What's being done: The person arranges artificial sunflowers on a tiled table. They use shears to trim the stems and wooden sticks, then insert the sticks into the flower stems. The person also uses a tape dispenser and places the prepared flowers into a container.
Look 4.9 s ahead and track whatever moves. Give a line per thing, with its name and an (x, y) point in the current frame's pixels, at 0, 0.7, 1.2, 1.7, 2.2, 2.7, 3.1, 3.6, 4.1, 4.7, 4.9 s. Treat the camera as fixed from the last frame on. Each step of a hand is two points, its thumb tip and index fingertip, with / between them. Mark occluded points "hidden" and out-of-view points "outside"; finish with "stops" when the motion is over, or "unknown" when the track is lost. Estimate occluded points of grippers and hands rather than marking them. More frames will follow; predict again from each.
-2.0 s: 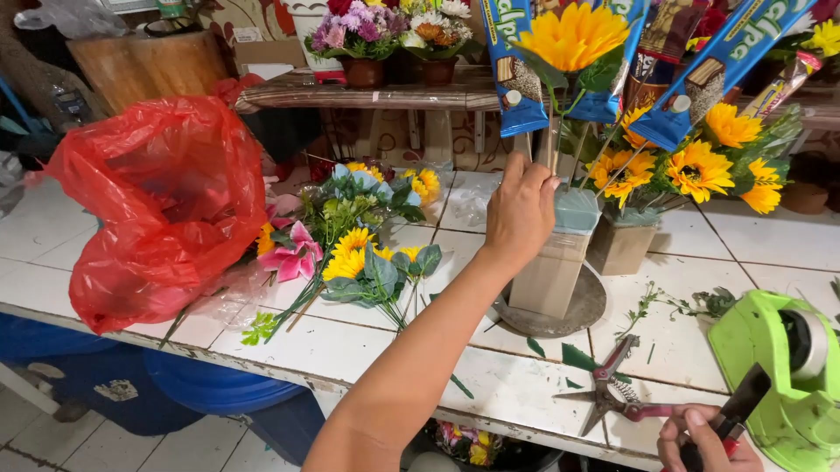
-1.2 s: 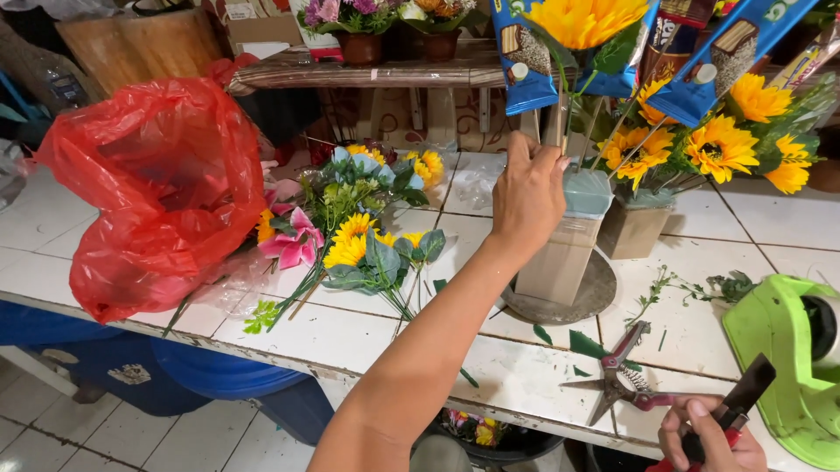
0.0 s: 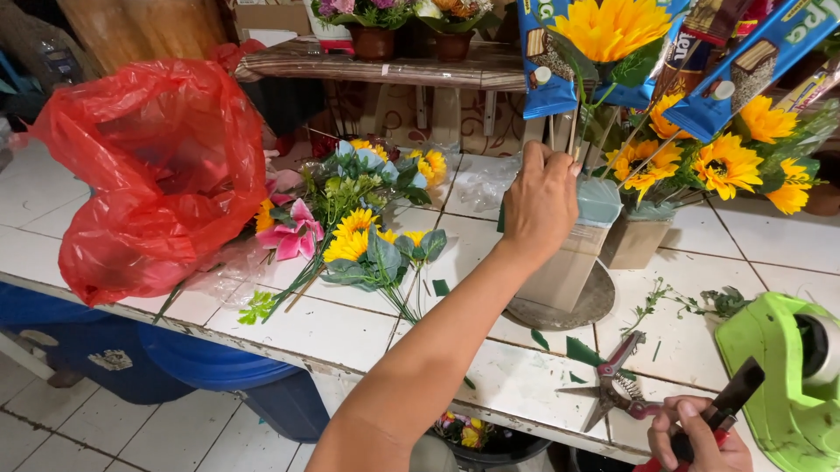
red utility knife: (717, 418) (714, 417) (718, 420) (721, 426) (722, 370) (723, 326) (666, 317) (649, 333) stops
bunch of artificial sunflowers: (381, 261) (381, 261) (381, 261) (381, 261) (381, 261) (381, 261) (381, 261) (383, 262) (402, 276) (450, 306) (456, 314)
left hand: (575, 167)/(569, 167) (574, 164)/(573, 162) (575, 166)/(573, 161) (576, 169)/(572, 165) (560, 186)/(559, 156) (412, 331)/(418, 323) (432, 341)/(419, 313) (428, 317)/(418, 324) (466, 356)/(465, 356) (456, 369)/(464, 361) (452, 378)/(461, 366)
right hand: (681, 404)/(668, 407) (684, 406)/(671, 413) (689, 409)/(676, 417) (691, 412)/(675, 430) (733, 439)/(716, 447) (708, 320)/(755, 318) (682, 340)/(692, 314) (601, 449)/(600, 434) (516, 418)/(499, 385) (510, 440)/(506, 410) (510, 437)/(507, 410)

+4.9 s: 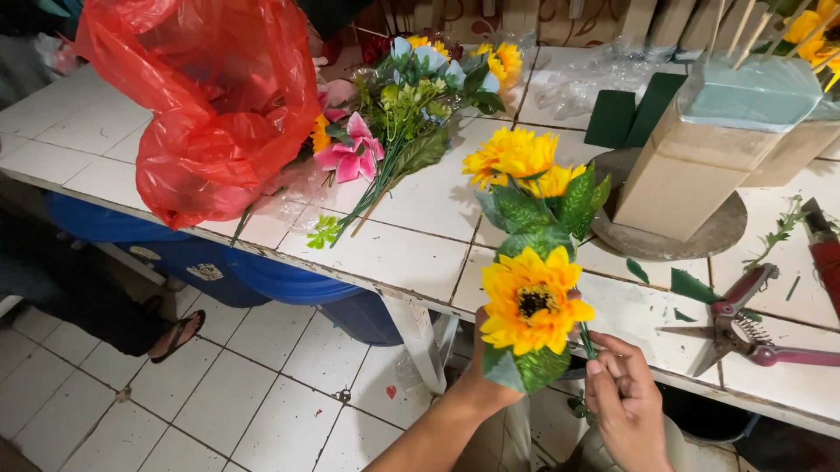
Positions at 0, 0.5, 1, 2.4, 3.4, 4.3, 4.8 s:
bunch of artificial sunflowers: (538, 236) (493, 305) (481, 315) (483, 326) (482, 326) (500, 291) (478, 216)
left hand: (533, 305)/(543, 293) (523, 313)/(538, 299) (543, 324)/(519, 282) (540, 308)/(542, 319) (553, 314)/(547, 320) (569, 304)/(570, 321) (576, 284)/(598, 285)
right hand: (593, 366)/(590, 338) (654, 350)/(660, 270) (567, 373)/(586, 344) (588, 348)/(586, 345) (563, 358)/(563, 357) (592, 354)/(615, 347) (607, 327)/(593, 298)

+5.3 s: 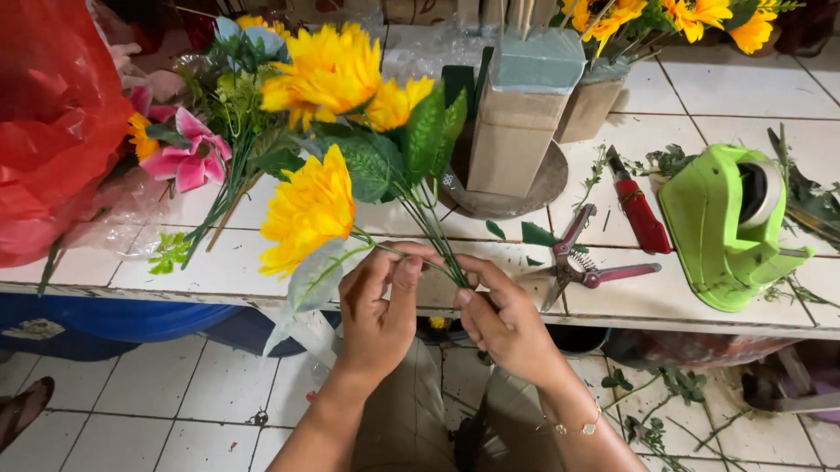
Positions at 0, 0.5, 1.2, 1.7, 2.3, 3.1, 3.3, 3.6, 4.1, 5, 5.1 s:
bunch of artificial sunflowers: (361, 164) (382, 205) (389, 184) (390, 188) (397, 206) (421, 281) (339, 226) (340, 219) (314, 223) (352, 216) (347, 218)
pink-handled shears: (568, 266) (568, 266) (568, 266) (568, 266) (568, 266) (568, 266) (568, 266) (568, 266) (571, 270) (555, 252) (555, 252)
left hand: (407, 259)/(424, 255) (419, 289)/(429, 286) (420, 270)/(434, 250) (420, 247)/(438, 266) (393, 235)/(408, 230) (383, 300)/(395, 297) (406, 274)/(418, 277) (389, 255)/(402, 258) (382, 241)/(398, 237) (393, 248)/(398, 248) (396, 251)/(401, 250)
right hand: (468, 292)/(451, 259) (455, 293)/(435, 270) (455, 288)/(436, 265) (456, 296)/(441, 250) (455, 265)/(449, 255) (492, 348)/(489, 320) (492, 300)/(469, 268) (620, 291)/(572, 237) (614, 286)/(575, 241) outside (825, 200)/(802, 200)

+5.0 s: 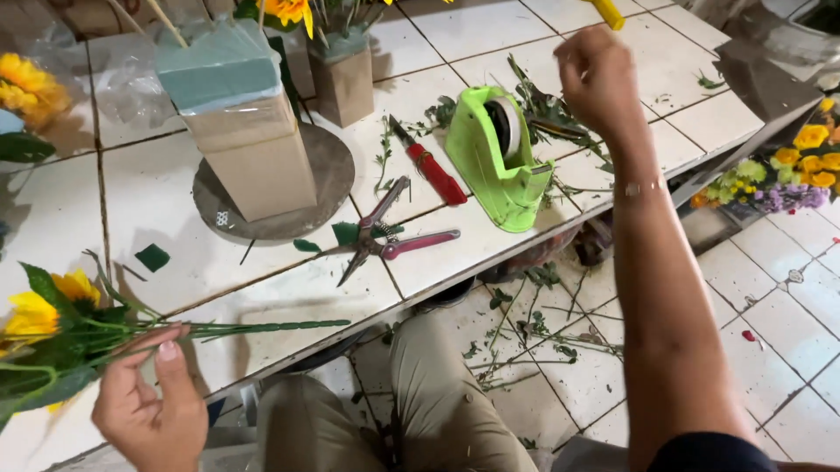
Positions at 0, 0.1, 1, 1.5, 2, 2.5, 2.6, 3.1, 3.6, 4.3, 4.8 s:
bunch of artificial sunflowers: (72, 334) (72, 336) (49, 339) (21, 354) outside (6, 422) (11, 415) (31, 400) (58, 351) (24, 323) (10, 319)
dark gray pruning shears: (558, 127) (552, 126) (451, 344) (393, 470) (354, 419) (271, 397) (274, 390) (273, 373) (277, 366) (561, 132) (556, 138)
left hand: (162, 341)/(173, 335) (174, 339)/(184, 332) (170, 344)/(185, 337) (163, 355)/(178, 346) (129, 358)/(149, 340) (154, 376)/(159, 360) (156, 377)/(166, 359) (152, 378)/(194, 346) (158, 353)/(192, 342) (92, 331)/(119, 333) (96, 322)/(126, 321)
right hand: (568, 75)/(553, 77) (553, 116)/(540, 120) unknown

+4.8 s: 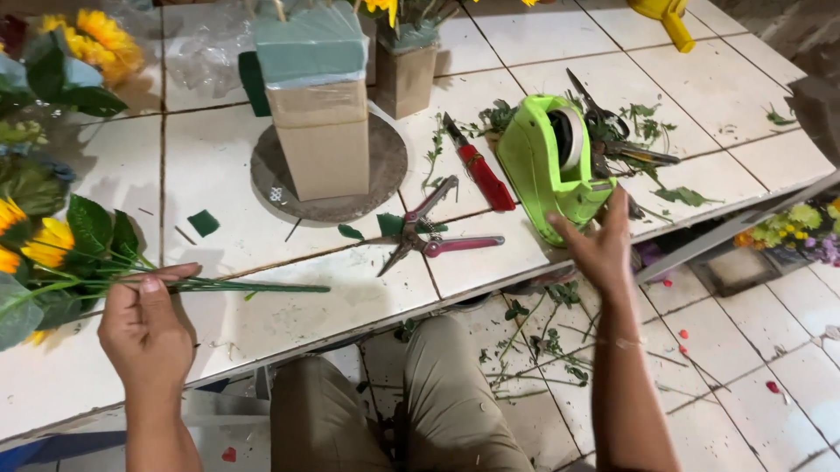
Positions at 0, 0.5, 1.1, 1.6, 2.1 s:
bunch of artificial sunflowers: (72, 262) (87, 248) (156, 265) (159, 278) (30, 280)
dark gray pruning shears: (614, 160) (614, 160) (614, 160) (622, 158) (633, 143)
green tape dispenser: (554, 168) (579, 217) (507, 154) (510, 165) (510, 165)
left hand: (148, 276)/(173, 279) (147, 274)/(169, 279) (140, 278)/(162, 287) (136, 280)/(166, 294) (149, 289)/(174, 283)
right hand: (549, 222)/(621, 181) (564, 268)/(653, 249) (502, 205)/(554, 176) (639, 182)/(639, 181) (649, 159)/(666, 145)

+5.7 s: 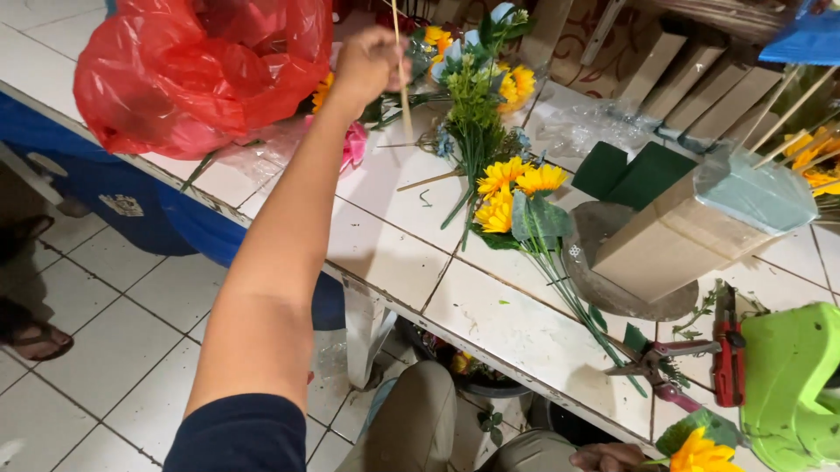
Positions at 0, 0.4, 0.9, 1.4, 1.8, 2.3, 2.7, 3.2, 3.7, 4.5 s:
single short-stemmed sunflower: hidden (704, 443) (596, 362) (651, 463) (698, 470) outside (569, 396) (455, 273) stops
pink-handled shears: (656, 364) (656, 364) (656, 364) (656, 364) (656, 364) (656, 364) (656, 364) (656, 364) (658, 368) (588, 396)
thin wooden stick: (400, 66) (442, 193) (520, 331) (492, 427) (532, 393) (531, 399) (451, 351) (399, 324) (505, 328) (524, 289)
left hand: (396, 51)/(405, 52) (445, 173)/(447, 170) (533, 370)/(543, 346) (493, 460)/(481, 409) outside (391, 462)/(369, 410) (474, 367)/(479, 362) (421, 331)/(412, 316) (508, 326)/(500, 309) (506, 287)/(513, 275)

